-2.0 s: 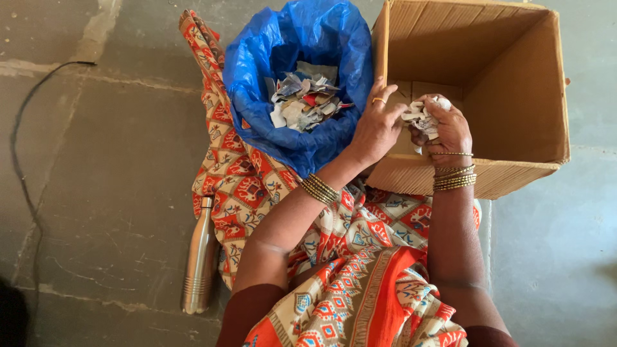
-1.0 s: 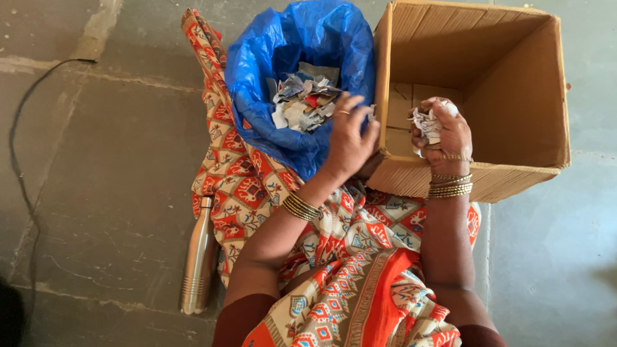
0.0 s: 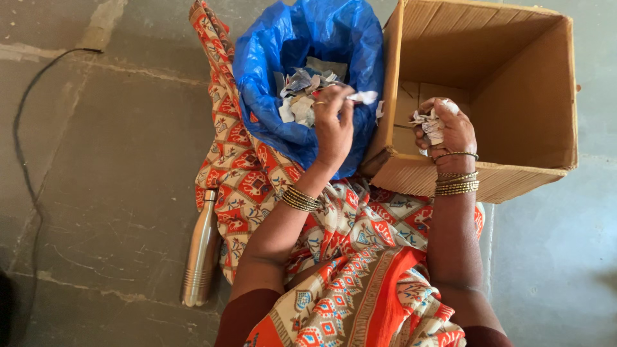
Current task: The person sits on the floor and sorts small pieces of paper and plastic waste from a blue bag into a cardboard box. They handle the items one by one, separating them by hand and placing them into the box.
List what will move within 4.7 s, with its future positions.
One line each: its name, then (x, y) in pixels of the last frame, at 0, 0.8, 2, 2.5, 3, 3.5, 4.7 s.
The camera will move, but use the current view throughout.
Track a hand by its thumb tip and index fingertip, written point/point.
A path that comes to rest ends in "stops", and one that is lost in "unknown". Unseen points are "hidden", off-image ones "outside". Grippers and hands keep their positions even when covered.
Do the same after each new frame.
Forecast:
left hand: (353, 101)/(350, 90) (374, 121)/(376, 97) (422, 125)/(419, 105) (399, 105)/(399, 105) (375, 103)/(371, 97) (371, 94)/(362, 81) (405, 119)/(402, 120)
right hand: (440, 100)/(429, 107) (438, 99)/(425, 106) (431, 103)/(419, 106) (444, 96)/(419, 109) (444, 95)/(419, 108) (459, 98)/(435, 106) (462, 98)/(439, 102)

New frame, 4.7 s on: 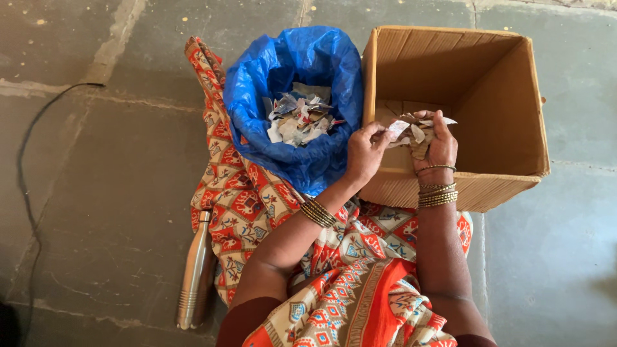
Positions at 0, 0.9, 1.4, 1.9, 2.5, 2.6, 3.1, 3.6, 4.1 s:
left hand: (391, 132)/(388, 133) (346, 124)/(339, 109) (386, 146)/(382, 144) (395, 150)/(388, 132) (387, 145)/(381, 146) (385, 143)/(380, 144) (328, 114)/(311, 96) (420, 164)/(420, 141) (416, 157)/(415, 144)

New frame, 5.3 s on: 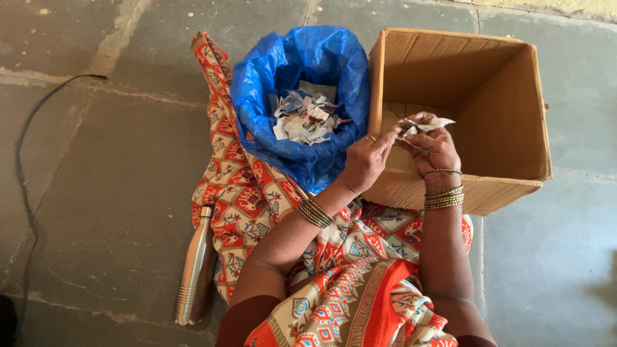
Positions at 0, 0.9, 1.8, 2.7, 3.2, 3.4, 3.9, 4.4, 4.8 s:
handful of torn paper scraps: (424, 128) (423, 125) (409, 130) (416, 128) (417, 131) (417, 130) (413, 130) stops
corrugated cardboard scrap: (406, 142) (340, 118) (329, 129) (329, 129) (329, 129) hidden hidden hidden hidden
brown tape scrap: hidden hidden hidden (390, 138) (381, 131) (369, 125) hidden hidden hidden
left hand: (391, 141)/(396, 130) (324, 123)/(322, 104) (384, 124)/(381, 123) (393, 143)/(385, 133) (371, 133)/(373, 126) (359, 129)/(361, 121) (355, 124)/(352, 113) (399, 131)/(398, 126) (401, 131)/(400, 128)
right hand: (412, 134)/(417, 117) (418, 124)/(419, 115) (406, 129)/(405, 119) (405, 128)/(407, 122) (409, 128)/(407, 122) (409, 129)/(405, 123) (406, 131)/(399, 125) (398, 139)/(399, 135) (400, 139)/(399, 134)

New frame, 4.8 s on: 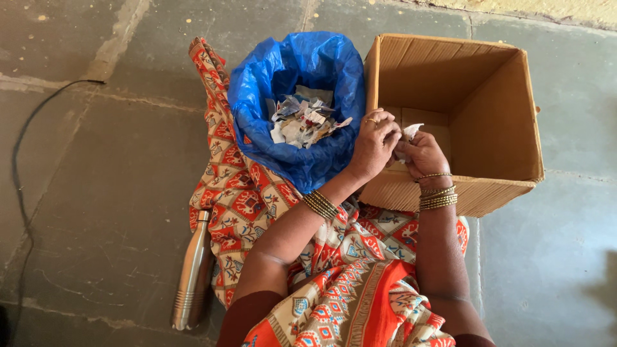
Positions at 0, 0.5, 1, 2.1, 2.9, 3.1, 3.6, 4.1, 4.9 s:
open cardboard box: (451, 122) (451, 122) (451, 122) (451, 122) (451, 122) (451, 122) (451, 122) (451, 122) (467, 107)
handful of torn paper scraps: (408, 136) (406, 139) (405, 133) (403, 150) (412, 146) (410, 146) hidden hidden hidden
clear plastic scrap: hidden hidden hidden hidden hidden hidden (379, 131) (316, 88) hidden
left hand: (398, 134)/(396, 130) (395, 133)/(394, 130) (392, 130)/(390, 128) (393, 134)/(392, 126) (404, 156)/(397, 144) (404, 159)/(397, 145) (377, 135)/(374, 122) (336, 129)/(324, 113) (374, 176)/(366, 142)
right hand: (396, 142)/(396, 137) (397, 143)/(397, 137) (417, 126)/(399, 128) (408, 129)/(394, 135) (447, 114)/(415, 113) (446, 117)/(416, 114) (413, 147)/(416, 112) (410, 142)/(409, 120) (415, 210)/(422, 199)

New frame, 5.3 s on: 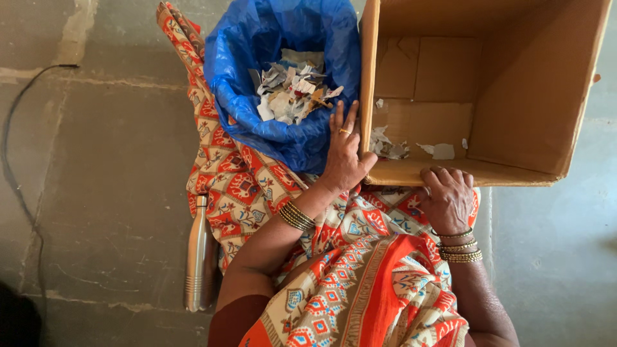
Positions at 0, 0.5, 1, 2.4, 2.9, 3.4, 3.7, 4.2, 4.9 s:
open cardboard box: (475, 82) (471, 83) (467, 82) (465, 86) (464, 85) (461, 86) (462, 86) (463, 86) (466, 82)
bunch of paper and card scraps: (389, 146) (389, 146) (389, 146) (389, 146) (389, 146) (389, 146) (374, 150) hidden hidden
left hand: (368, 151)/(361, 134) (372, 162)/(358, 116) (368, 165)/(360, 116) (366, 168)/(356, 121) (364, 167)/(355, 121) (364, 167)/(355, 123) (365, 167)/(356, 123) (365, 166)/(355, 123) (363, 164)/(353, 118)
right hand: (420, 190)/(424, 173) (426, 163)/(409, 153) (374, 140)/(373, 137) (401, 154)/(400, 152) (418, 156)/(420, 152) (390, 143)/(392, 136) (367, 157)/(362, 147) (364, 160)/(359, 152) (365, 155)/(358, 150)

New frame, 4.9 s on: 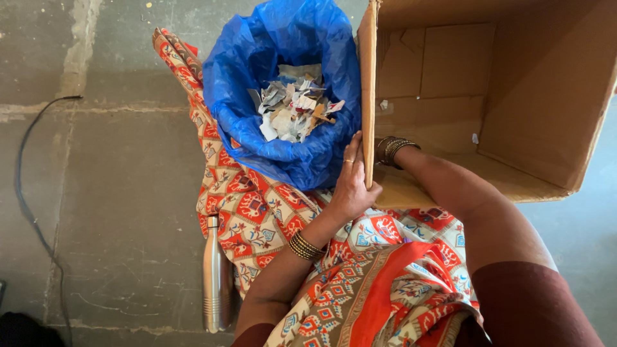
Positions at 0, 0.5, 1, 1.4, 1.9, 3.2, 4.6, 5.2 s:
open cardboard box: (484, 93) (485, 90) (480, 78) (481, 64) (489, 77) (481, 86) stops
bunch of paper and card scraps: hidden hidden (386, 142) (422, 131) (448, 155) (432, 150) (434, 153) (425, 156)
red and white card piece: hidden hidden hidden (409, 106) (428, 102) (387, 80) (297, 91) (297, 91)
crumpled white paper piece: hidden hidden hidden hidden hidden (424, 100) (420, 90) (372, 96)
left hand: (374, 181)/(360, 137) (375, 179)/(360, 138) (370, 167)/(352, 119) (379, 135)/(358, 83) (391, 128)/(364, 87) (373, 83)/(375, 74) (417, 90)/(404, 91) (365, 93)/(361, 91)
right hand: (376, 158)/(368, 153) (376, 158)/(368, 155) (398, 126)/(387, 123) (443, 115)/(436, 97) (458, 117)/(453, 97) (455, 110)/(447, 93) (447, 109)/(445, 89) (442, 112)/(445, 93)

